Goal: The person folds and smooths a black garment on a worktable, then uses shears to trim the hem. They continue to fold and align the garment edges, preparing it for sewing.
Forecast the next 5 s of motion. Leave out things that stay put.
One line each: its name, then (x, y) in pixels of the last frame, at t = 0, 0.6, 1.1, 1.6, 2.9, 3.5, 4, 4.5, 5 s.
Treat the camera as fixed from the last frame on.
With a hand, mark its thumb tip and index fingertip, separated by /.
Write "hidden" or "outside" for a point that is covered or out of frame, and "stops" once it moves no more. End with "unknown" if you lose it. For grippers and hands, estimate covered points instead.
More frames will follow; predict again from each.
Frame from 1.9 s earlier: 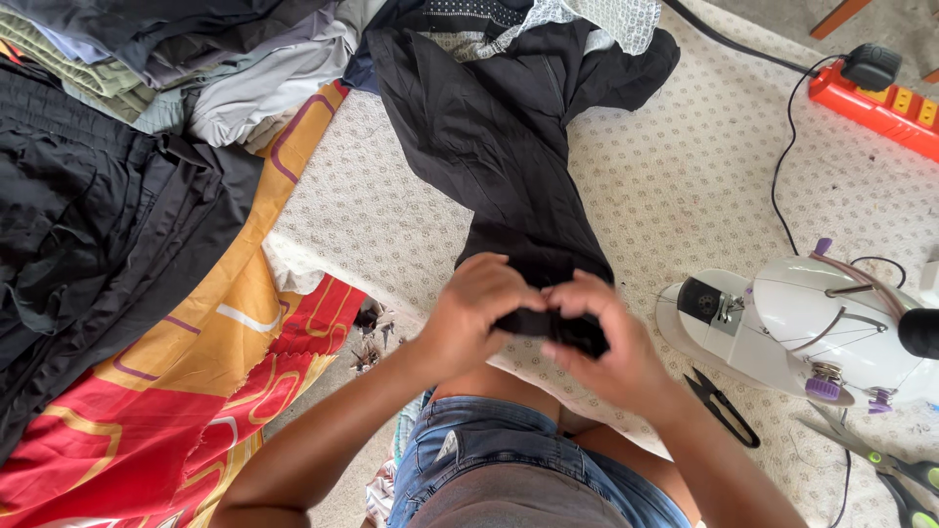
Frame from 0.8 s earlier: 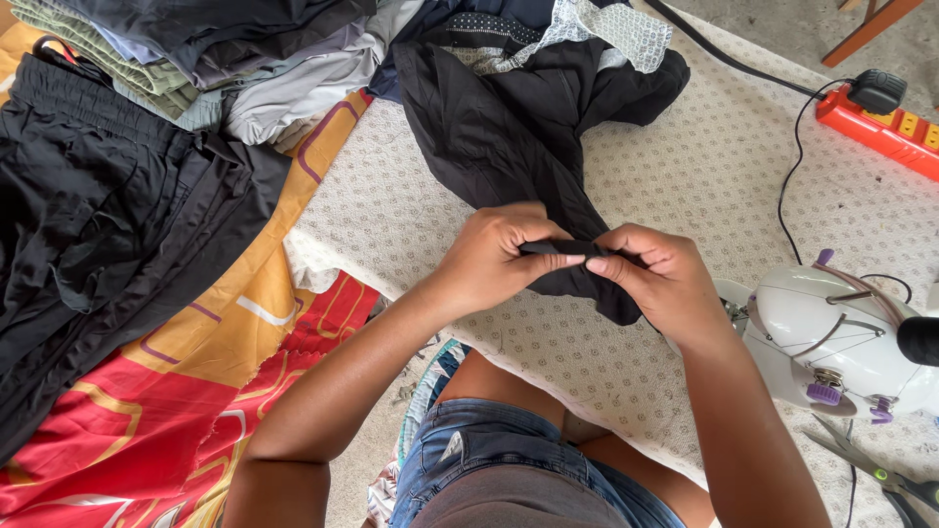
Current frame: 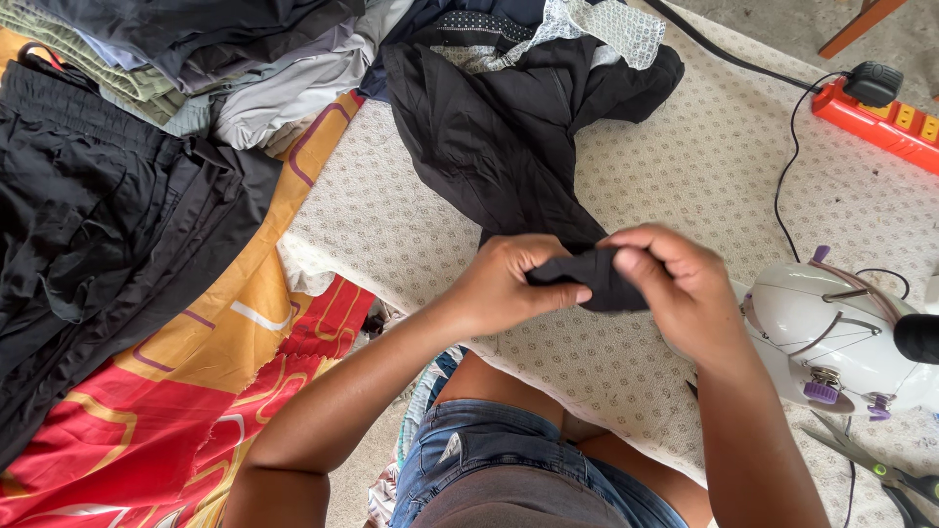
black shorts with patterned lining: (514, 144) (516, 175) (512, 165) (531, 145) (521, 163) stops
left hand: (583, 300)/(576, 286) (546, 389)/(561, 370) (555, 307)/(547, 273) (574, 267)/(589, 228) (547, 362)/(559, 328) (542, 363)/(558, 330) (536, 363)/(552, 330) (533, 361)/(553, 326) (530, 366)/(553, 339)
right hand: (613, 267)/(605, 252) (578, 402)/(579, 397) (569, 395)/(557, 375) (587, 328)/(577, 315) (581, 345)/(573, 333) (558, 296)/(570, 298) (556, 301)/(567, 292) (565, 303)/(569, 295) (561, 373)/(557, 351)

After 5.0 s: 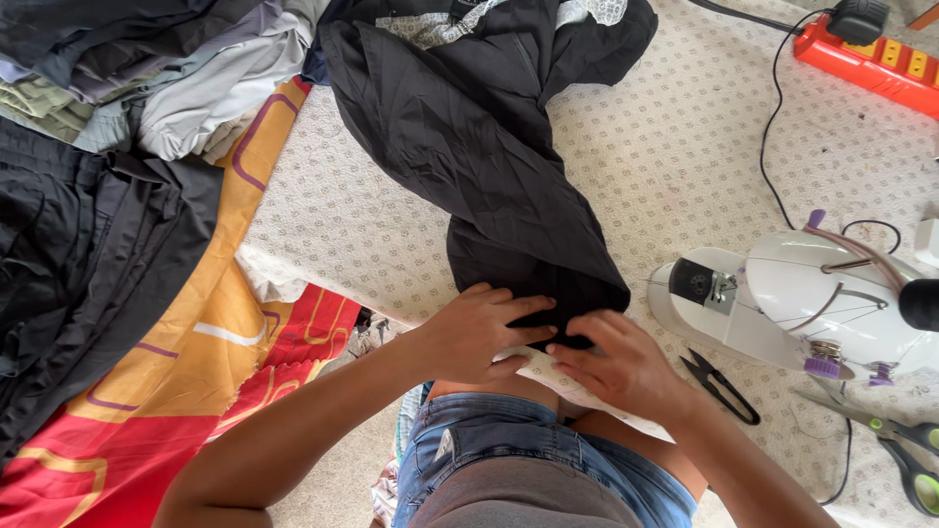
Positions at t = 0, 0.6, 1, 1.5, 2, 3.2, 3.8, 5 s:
left hand: (523, 364)/(545, 333) (552, 340)/(542, 316) (547, 314)/(520, 299) (486, 301)/(471, 287) (543, 349)/(549, 314) stops
right hand: (556, 369)/(550, 347) (560, 306)/(561, 305) (557, 293)/(561, 290) (551, 292)/(561, 290) (554, 288)/(562, 286) (559, 293)/(553, 275) (554, 299)/(550, 297) (561, 286)/(557, 280)

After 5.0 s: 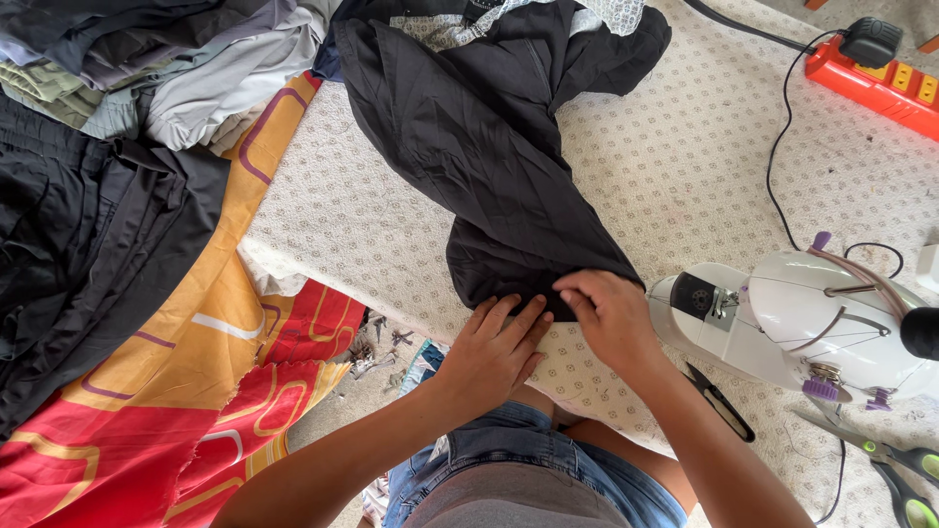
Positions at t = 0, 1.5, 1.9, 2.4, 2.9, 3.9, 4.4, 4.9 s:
black shorts with patterned lining: (502, 144) (509, 147) (507, 144) (505, 151) (533, 147) (584, 146) (575, 149) (566, 145)
left hand: (542, 357)/(548, 314) (567, 298)/(558, 293) (631, 120)/(649, 108) outside (542, 14)/outside (718, 3)/(701, 18) (669, 29)/outside (563, 304)/(562, 293)
right hand: (563, 292)/(559, 286) (540, 367)/(558, 309) (538, 364)/(556, 303) (542, 369)/(561, 308) (539, 367)/(559, 305) (540, 367)/(561, 309) stops

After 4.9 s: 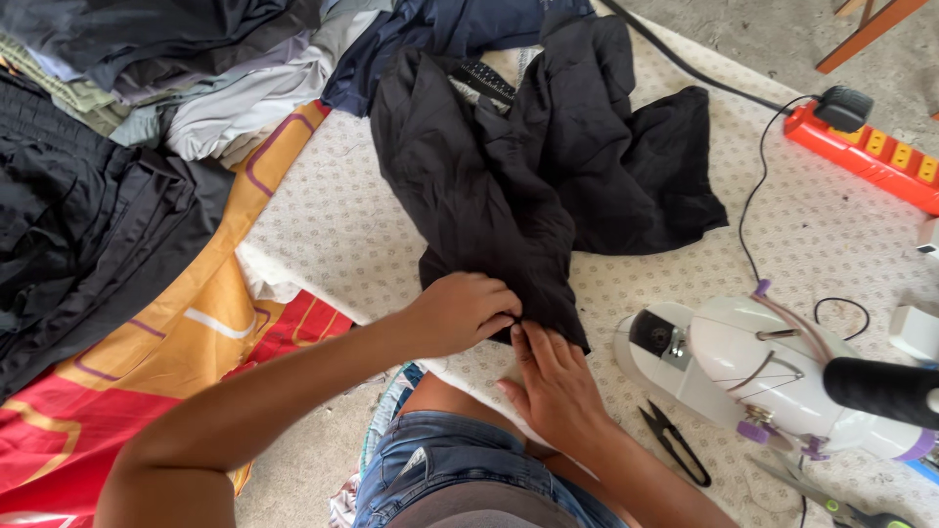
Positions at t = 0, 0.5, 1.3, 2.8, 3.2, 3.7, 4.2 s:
left hand: (515, 322)/(516, 312) (492, 329)/(479, 314) (482, 314)/(469, 314) (428, 269)/(413, 217) (503, 327)/(512, 305) (500, 322)/(496, 315) (487, 311)/(473, 305)
right hand: (500, 384)/(522, 328) (499, 382)/(520, 329) (499, 380)/(520, 326) (509, 331)/(517, 327) (508, 334)/(520, 328) (517, 334)/(518, 318) (517, 334)/(505, 314)

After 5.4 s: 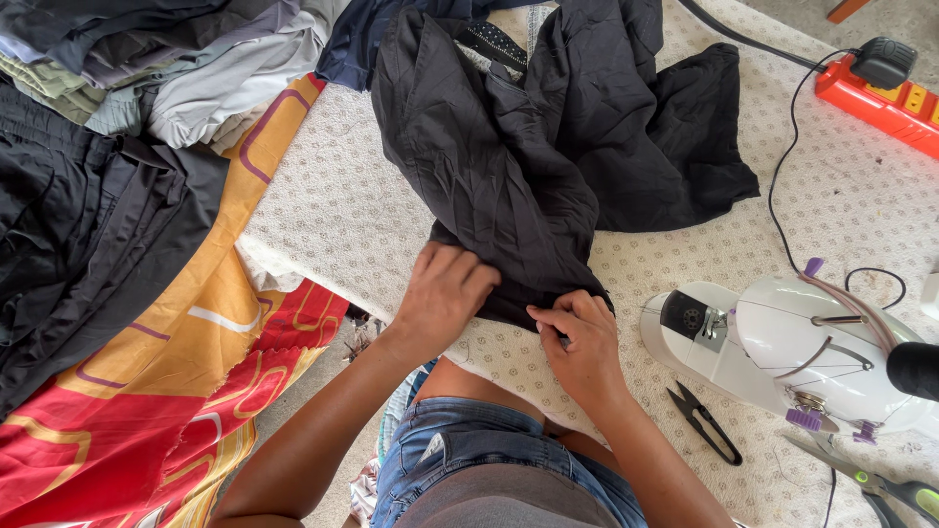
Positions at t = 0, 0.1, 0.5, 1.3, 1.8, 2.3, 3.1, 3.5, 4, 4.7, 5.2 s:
left hand: (484, 294)/(494, 284) (481, 309)/(500, 301) (528, 375)/(518, 313) (495, 310)/(487, 285) (495, 300)/(483, 292) (482, 292)/(482, 283) (504, 351)/(499, 297) (493, 343)/(498, 297) (446, 308)/(466, 289) (451, 313)/(466, 303) (501, 316)/(511, 303)
right hand: (541, 323)/(530, 311) (541, 324)/(531, 312) (543, 331)/(533, 314) (515, 372)/(531, 317) (514, 373)/(533, 315) (509, 375)/(520, 319) (507, 378)/(532, 317) (525, 344)/(530, 317) (531, 331)/(527, 316) (521, 333)/(527, 317) (522, 331)/(527, 316)

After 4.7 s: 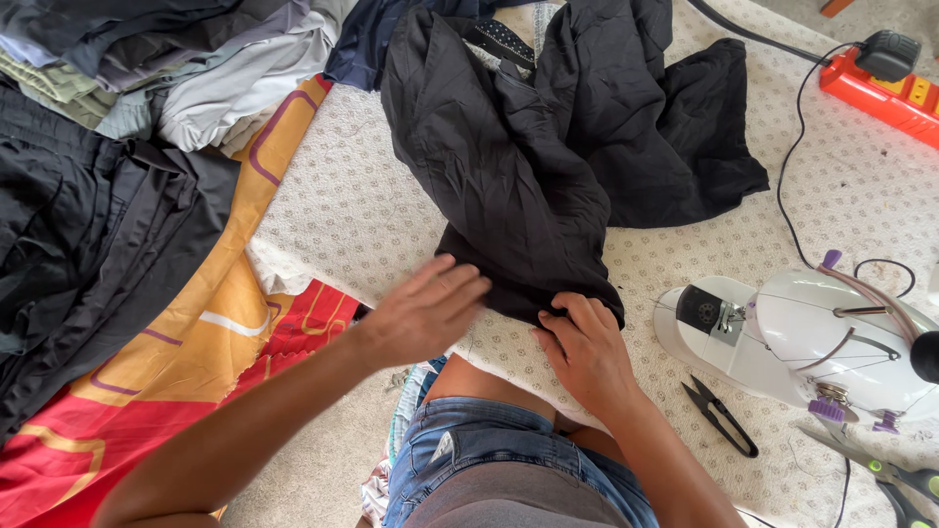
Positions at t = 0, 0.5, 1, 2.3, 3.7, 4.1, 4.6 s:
left hand: (468, 316)/(483, 306) (517, 317)/(527, 304) (502, 314)/(521, 299) (542, 413)/(545, 329) (522, 312)/(513, 290) (512, 311)/(516, 290) (510, 310)/(516, 300)
right hand: (538, 334)/(543, 318) (539, 332)/(544, 317) (547, 328)/(546, 317) (577, 335)/(545, 318) (548, 319)/(552, 305) (545, 320)/(547, 295) (544, 321)/(551, 297)

